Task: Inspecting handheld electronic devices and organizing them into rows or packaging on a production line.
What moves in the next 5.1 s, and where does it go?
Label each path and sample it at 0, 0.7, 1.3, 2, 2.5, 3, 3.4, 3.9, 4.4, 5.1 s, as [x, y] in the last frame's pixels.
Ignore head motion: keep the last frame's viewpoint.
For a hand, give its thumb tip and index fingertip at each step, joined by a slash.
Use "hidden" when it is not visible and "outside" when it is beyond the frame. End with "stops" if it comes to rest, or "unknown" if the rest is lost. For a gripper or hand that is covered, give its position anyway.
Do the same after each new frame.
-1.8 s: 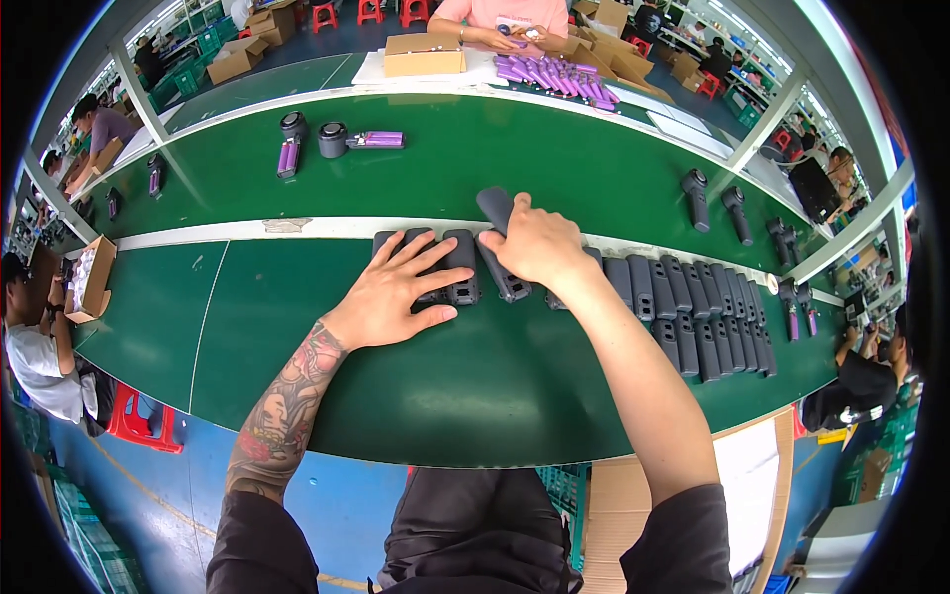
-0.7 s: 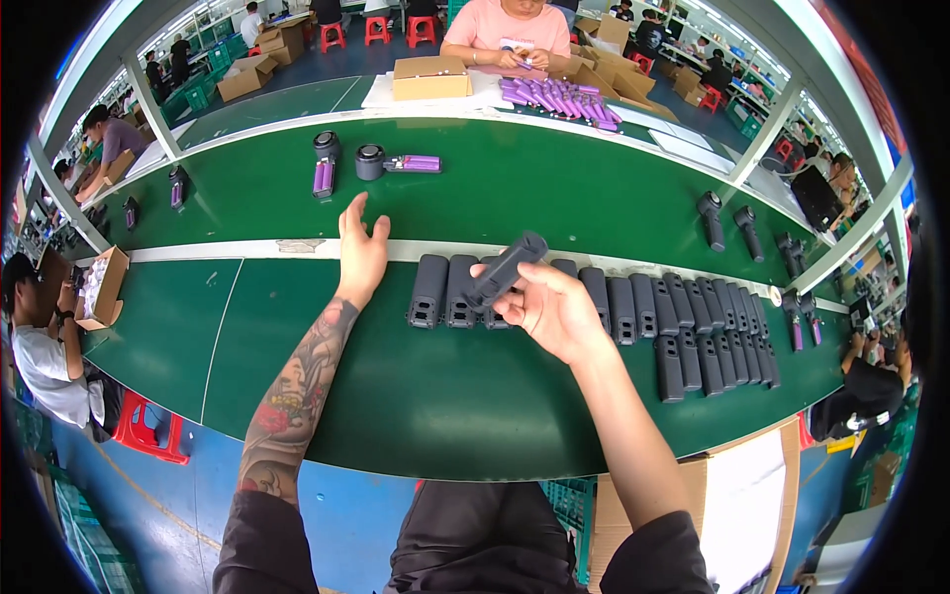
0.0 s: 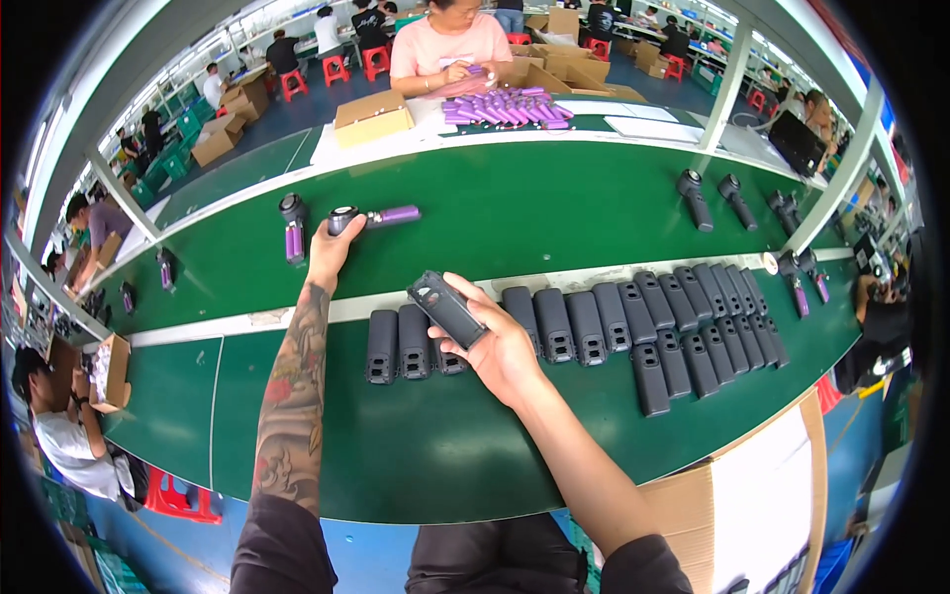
handheld fan with purple battery: [365, 220] [441, 286] [477, 270] [519, 285] [513, 249] stops
handheld fan with purple battery: [292, 227] [292, 227] [292, 227] [292, 227] [344, 209] [291, 281] [292, 295] [298, 292] [383, 296] [388, 301]
dark grey plastic handle cover: [447, 309] [459, 308] [492, 303] [526, 313] [517, 268] stops
dark grey plastic handle cover: [382, 346] [382, 346] [382, 346] [382, 346] [382, 346] [385, 327] [351, 350] [351, 362] [404, 324] [409, 328]
left hand: [366, 214]/[355, 217] [394, 227]/[440, 224] [479, 284]/[475, 240] [384, 234]/[387, 227] [363, 232]/[337, 228] [300, 272]/[310, 266] [282, 291]/[297, 281] [281, 292]/[300, 277] [364, 309]/[385, 283] [386, 325]/[389, 292]
right hand: [473, 300]/[450, 280] [461, 316]/[467, 275] [481, 316]/[499, 264] [497, 295]/[480, 279] [493, 293]/[490, 274] [381, 359]/[369, 347] [363, 361]/[351, 354] [364, 380]/[340, 350] [400, 347]/[398, 305] [401, 347]/[395, 291]

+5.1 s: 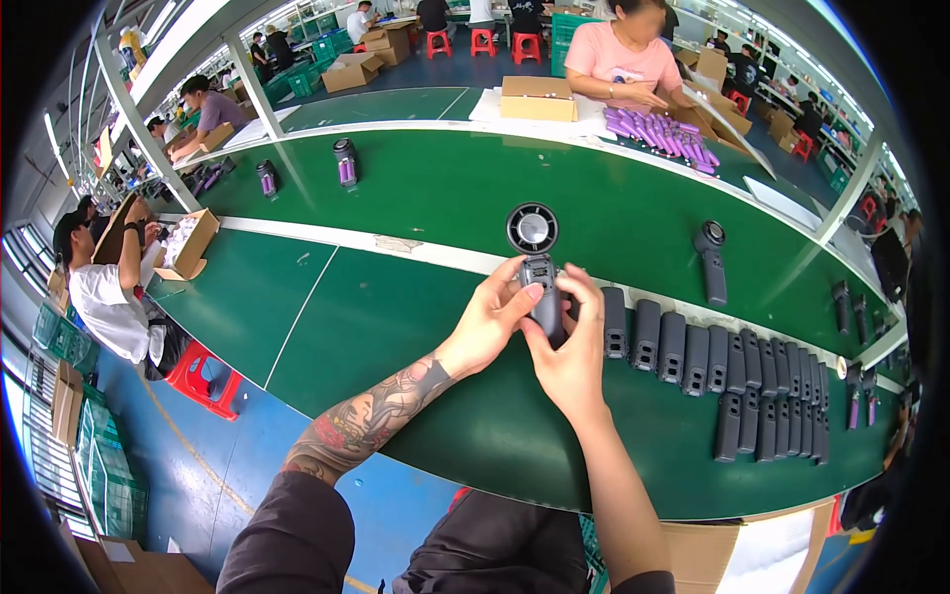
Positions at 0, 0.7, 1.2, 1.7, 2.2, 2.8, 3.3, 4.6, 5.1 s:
handheld fan with purple battery: [537, 270] [534, 278] [580, 285] [599, 268] [672, 239] [744, 263] stops
dark grey plastic handle cover: [543, 303] [544, 305] [578, 315] [594, 294] [671, 250] [744, 278] stops
dark grey plastic handle cover: hidden hidden hidden hidden hidden hidden hidden [758, 518] [525, 289]
dark grey plastic handle cover: hidden hidden hidden hidden hidden hidden hidden [760, 518] [530, 294]
dark grey plastic handle cover: hidden hidden hidden hidden hidden outside outside [777, 517] [539, 287]
left hand: [533, 291]/[540, 263] [555, 322]/[552, 279] [489, 260]/[511, 260] [499, 261]/[519, 270] [488, 267]/[506, 274] [474, 253]/[490, 255] [474, 247]/[490, 250] [482, 261]/[498, 271] [517, 293]/[529, 252]
right hand: [539, 317]/[562, 262] [544, 336]/[552, 270] [592, 301]/[566, 289] [576, 301]/[587, 281] [677, 258]/[665, 250] outside outside [754, 515]/[774, 469] [517, 285]/[539, 266]

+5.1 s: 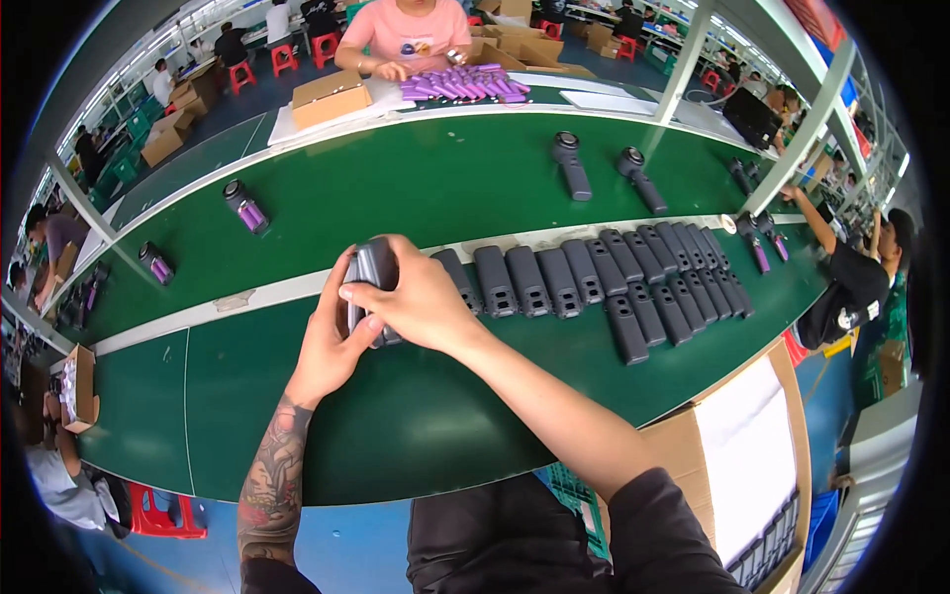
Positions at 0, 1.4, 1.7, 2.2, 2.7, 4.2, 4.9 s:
handheld fan with purple battery: [245, 206] [245, 206] [245, 206] [245, 206] [245, 206] [387, 265] [398, 275]
dark grey plastic handle cover: [362, 294] [396, 368] [499, 386] [566, 366] stops
dark grey plastic handle cover: [374, 294] [531, 362] [600, 360] stops
dark grey plastic handle cover: [384, 282] [516, 323] [589, 329] [559, 267] [414, 278] [415, 294] [413, 303]
left hand: [362, 299]/[360, 254] [397, 349]/[403, 322] [494, 388]/[507, 365] [546, 373]/[558, 344] [303, 265]/[300, 254] [369, 272]/[385, 247] [411, 299]/[408, 258]
right hand: [361, 290]/[376, 262] [508, 345]/[529, 308] [585, 341]/[605, 306] [549, 227]/[539, 231] [426, 291]/[417, 254] [411, 314]/[413, 274] [408, 328]/[406, 268]

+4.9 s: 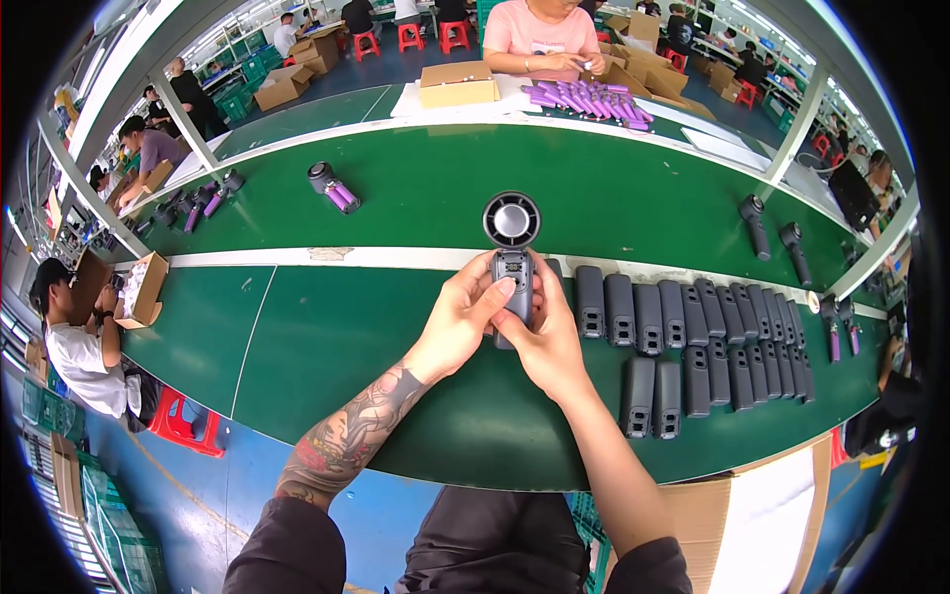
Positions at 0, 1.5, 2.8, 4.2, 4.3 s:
handheld fan with purple battery: [512, 267] [439, 188] [466, 190] stops
handheld fan with purple battery: [332, 187] [332, 187] [387, 243] [409, 257] [406, 257]
dark grey plastic handle cover: [486, 295] [486, 295] [451, 297] [473, 286] [470, 287]
dark grey plastic handle cover: [512, 298] [467, 211] stops
left hand: [512, 294]/[516, 255] [429, 199]/[419, 182] [408, 242]/[412, 236] [455, 267]/[468, 243] [463, 275]/[470, 244]
right hand: [500, 320]/[513, 264] [478, 345]/[467, 312] [468, 325]/[449, 305] [472, 302]/[476, 254] [474, 306]/[473, 258]

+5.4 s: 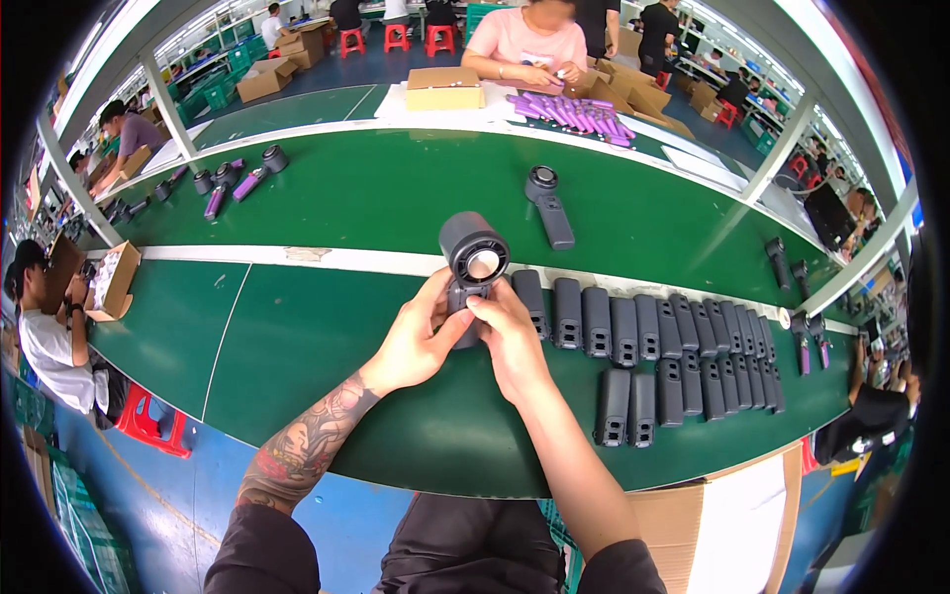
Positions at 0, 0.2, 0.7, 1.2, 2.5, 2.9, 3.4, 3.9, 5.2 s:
handheld fan with purple battery: [471, 279] [478, 278] [496, 266] [473, 271] [512, 268] [486, 198] [567, 217] stops
handheld fan with purple battery: [261, 171] [261, 171] [261, 171] [261, 171] [261, 171] [261, 171] [261, 171] [325, 164] [437, 279]
dark grey plastic handle cover: [466, 312] [473, 314] [498, 296] [480, 302] [514, 297] [491, 220] [569, 233] stops
dark grey plastic handle cover: [506, 304] [506, 304] [506, 304] [506, 304] [506, 304] [497, 301] [457, 304] [428, 330] [466, 277]
left hand: [464, 319]/[467, 266] [463, 320]/[466, 270] [454, 297]/[452, 254] [464, 311]/[455, 262] [448, 290]/[453, 256] [436, 215]/[443, 204] [392, 199]/[386, 180] [297, 190]/[280, 180] [395, 266]/[411, 265]
right hand: [471, 297]/[462, 275] [468, 299]/[462, 279] [457, 320]/[467, 264] [450, 333]/[455, 278] [477, 296]/[474, 269] [464, 327]/[457, 298] [448, 341]/[451, 295] [427, 343]/[442, 299] [486, 294]/[472, 278]

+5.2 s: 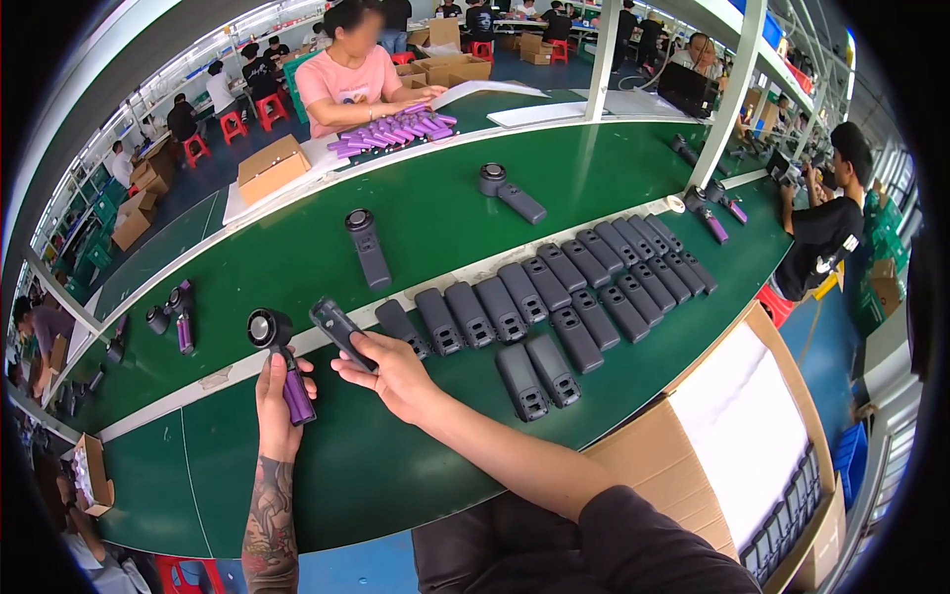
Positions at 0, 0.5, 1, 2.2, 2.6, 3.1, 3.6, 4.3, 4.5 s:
handheld fan with purple battery: [283, 361] [260, 363] [281, 356] [345, 342] [335, 355] [328, 249] stops
handheld fan with purple battery: [183, 318] [183, 318] [183, 318] [183, 318] [216, 295] [228, 293] [214, 335] [294, 351] [288, 361]
dark grey plastic handle cover: [343, 334] [355, 343] [344, 363] [378, 360] [357, 377] [335, 261] stops
dark grey plastic handle cover: [401, 330] [401, 330] [401, 330] [401, 330] [401, 330] [378, 344] [358, 357] [354, 328] [350, 328]
left hand: [278, 356]/[293, 347] [281, 352]/[302, 335] [306, 356]/[315, 333] [279, 349]/[282, 337] [239, 318]/[212, 317] [249, 317]/[234, 319] [248, 336]/[234, 328] [291, 346]/[307, 346] [287, 355]/[302, 354]
right hand: [356, 343]/[344, 334] [353, 356]/[344, 331] [345, 385]/[323, 350] [347, 361]/[338, 363] [330, 380]/[329, 378] [375, 336]/[372, 293] [369, 369]/[356, 325] [360, 339]/[350, 324] [359, 339]/[348, 327]

